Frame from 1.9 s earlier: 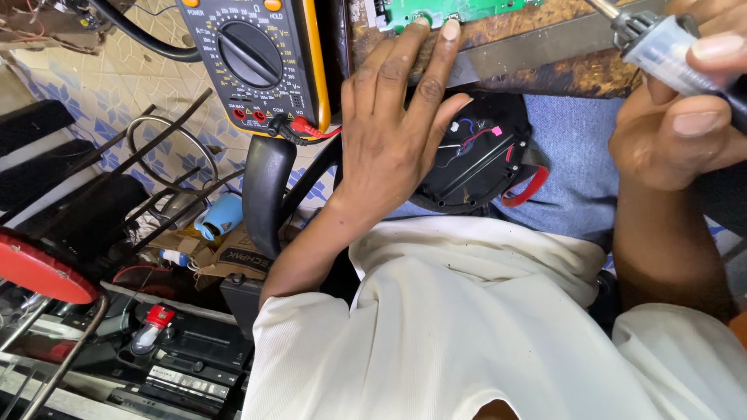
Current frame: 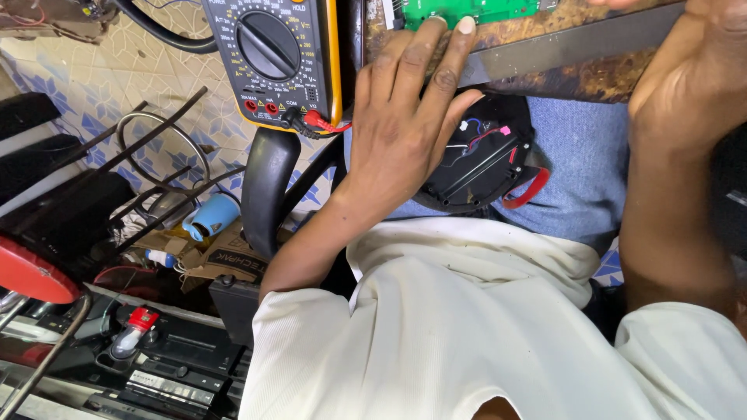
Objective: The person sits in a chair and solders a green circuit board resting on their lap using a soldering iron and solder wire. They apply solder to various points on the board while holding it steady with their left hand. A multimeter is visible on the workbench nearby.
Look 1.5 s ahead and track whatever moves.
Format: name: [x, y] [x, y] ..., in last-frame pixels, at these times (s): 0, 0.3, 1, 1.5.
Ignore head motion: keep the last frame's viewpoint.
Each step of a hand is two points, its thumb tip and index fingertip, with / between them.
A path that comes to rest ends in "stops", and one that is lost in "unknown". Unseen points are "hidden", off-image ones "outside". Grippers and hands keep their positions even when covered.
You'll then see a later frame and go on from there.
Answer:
soldering iron: hidden hidden [663, 104] [644, 106]
green circuit board: [473, 9] [471, 10] [485, 19] [490, 17]
left hand: [483, 92]/[465, 29] [483, 91]/[465, 28] [463, 68]/[469, 23] [458, 64]/[470, 20]

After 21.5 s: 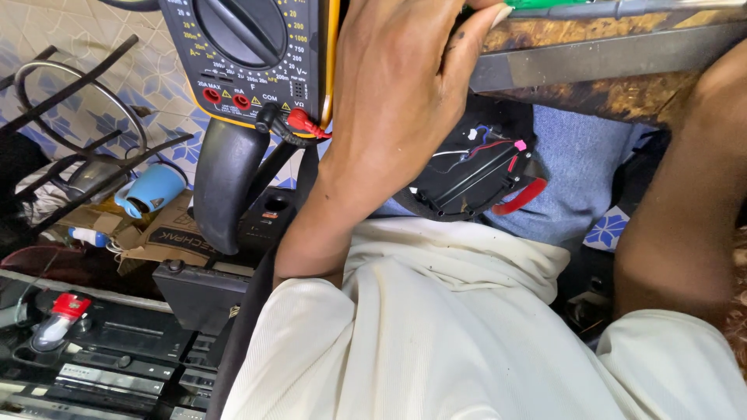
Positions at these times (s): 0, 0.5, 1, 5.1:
green circuit board: [543, 3] [541, 4] [536, 5] outside

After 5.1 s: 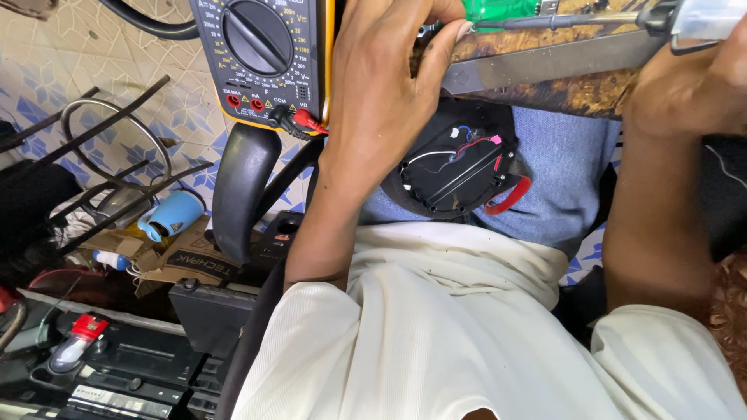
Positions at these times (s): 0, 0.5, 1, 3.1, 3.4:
soldering iron: hidden hidden [694, 28] hidden outside
left hand: [460, 25]/[452, 27] [457, 25]/[449, 25] [456, 23]/[449, 27] outside outside

